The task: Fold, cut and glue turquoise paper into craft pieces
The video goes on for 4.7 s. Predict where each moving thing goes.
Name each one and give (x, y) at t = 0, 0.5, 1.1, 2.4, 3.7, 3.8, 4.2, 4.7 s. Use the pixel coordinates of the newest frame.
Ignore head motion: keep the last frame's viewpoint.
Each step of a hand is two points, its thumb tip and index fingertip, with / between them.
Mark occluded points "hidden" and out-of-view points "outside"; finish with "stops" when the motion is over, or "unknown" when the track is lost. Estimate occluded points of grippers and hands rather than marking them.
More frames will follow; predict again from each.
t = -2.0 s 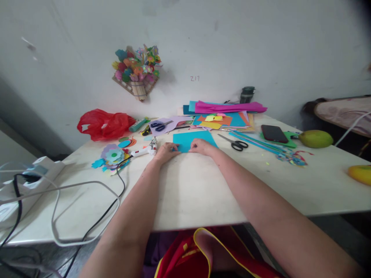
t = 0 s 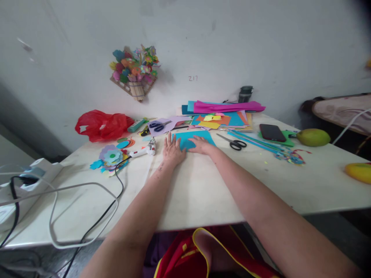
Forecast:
left hand: (186, 148)/(181, 138) (179, 150)/(172, 140) (176, 145)/(169, 136) unknown
right hand: (188, 151)/(189, 139) (188, 151)/(189, 139) (188, 151)/(190, 139) (193, 151)/(198, 139) (212, 149)/(212, 138) (212, 149)/(212, 138) (201, 146)/(198, 143) (198, 146)/(197, 149)

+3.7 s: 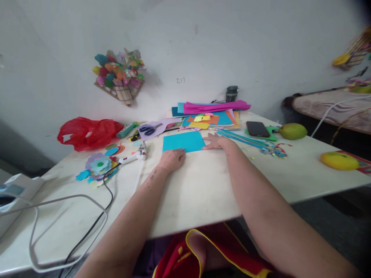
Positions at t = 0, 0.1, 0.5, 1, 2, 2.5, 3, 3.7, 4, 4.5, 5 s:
left hand: (184, 156)/(187, 153) (184, 155)/(187, 153) (180, 153)/(182, 151) (178, 152)/(180, 150) (178, 151)/(180, 151) (178, 151)/(179, 150) (179, 152)/(179, 152) (178, 151)/(178, 151) (178, 151)/(176, 153) stops
right hand: (202, 150)/(203, 139) (203, 150)/(203, 139) (192, 147)/(188, 144) (189, 148)/(188, 150) (192, 148)/(190, 151) (186, 150)/(185, 150) (186, 151)/(187, 151) (185, 151)/(187, 152) (184, 152)/(189, 152) (185, 152)/(189, 151) (185, 151)/(183, 148)

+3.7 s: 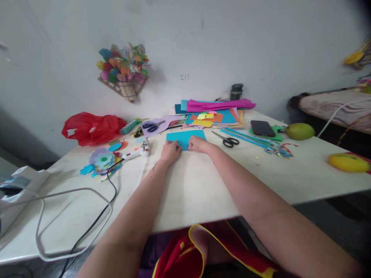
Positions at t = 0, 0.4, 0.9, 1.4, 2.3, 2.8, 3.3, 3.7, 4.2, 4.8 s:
left hand: (180, 148)/(180, 148) (181, 148)/(178, 150) (181, 148)/(177, 151) (181, 149)/(177, 151) (173, 149)/(170, 150) (173, 149)/(171, 150) (173, 149)/(171, 150) (169, 147)/(168, 148) (168, 149)/(164, 150) (168, 152)/(165, 153)
right hand: (187, 149)/(190, 150) (187, 149)/(191, 150) (188, 149)/(192, 148) (188, 149)/(186, 146) (188, 149)/(184, 152) (187, 150)/(185, 152) (186, 148)/(182, 149) (182, 150)/(178, 152) (181, 151)/(179, 153) (180, 154)/(179, 152)

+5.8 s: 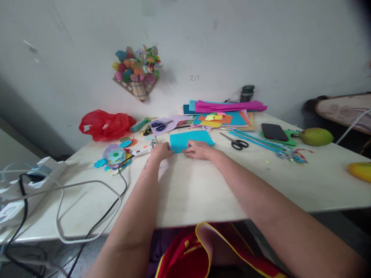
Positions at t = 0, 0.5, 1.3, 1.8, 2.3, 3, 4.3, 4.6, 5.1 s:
left hand: (173, 152)/(170, 150) (180, 149)/(176, 142) (170, 142)/(165, 135) (176, 148)/(169, 139) (174, 150)/(169, 141) (187, 141)/(186, 136) (195, 147)/(188, 138) (198, 145)/(195, 139) (201, 146)/(194, 139)
right hand: (185, 155)/(183, 153) (185, 156)/(182, 153) (181, 157)/(180, 153) (180, 156)/(179, 153) (180, 156)/(179, 153) (188, 152)/(183, 149) (198, 149)/(201, 150) (201, 149)/(202, 150) (204, 149)/(206, 149)

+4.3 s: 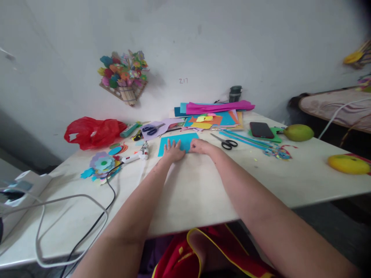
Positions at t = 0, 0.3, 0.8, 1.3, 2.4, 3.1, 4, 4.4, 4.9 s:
left hand: (186, 149)/(180, 141) (189, 147)/(186, 141) (192, 149)/(186, 141) stops
right hand: (189, 151)/(192, 152) (192, 151)/(194, 152) (195, 151)/(197, 151) (200, 151)/(201, 149) (201, 151)/(204, 146) (202, 148)/(201, 140) (198, 151)/(195, 141) (203, 148)/(197, 139) (202, 147)/(200, 147)

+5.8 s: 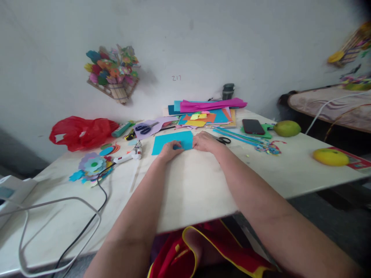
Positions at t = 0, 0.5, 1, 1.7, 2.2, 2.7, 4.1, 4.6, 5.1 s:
left hand: (184, 150)/(182, 147) (184, 150)/(183, 149) (184, 150)/(182, 150) (183, 149)/(181, 150) (182, 149)/(181, 151) (182, 150)/(181, 149) (184, 150)/(175, 141) (179, 151)/(172, 142) (173, 152)/(170, 152)
right hand: (196, 145)/(194, 149) (191, 146)/(189, 149) (190, 148)/(189, 148) (189, 149)/(192, 148) (194, 147)/(196, 147) (195, 148)/(198, 144) (198, 144)/(195, 144) (183, 145)/(180, 145) (179, 150)/(179, 150)

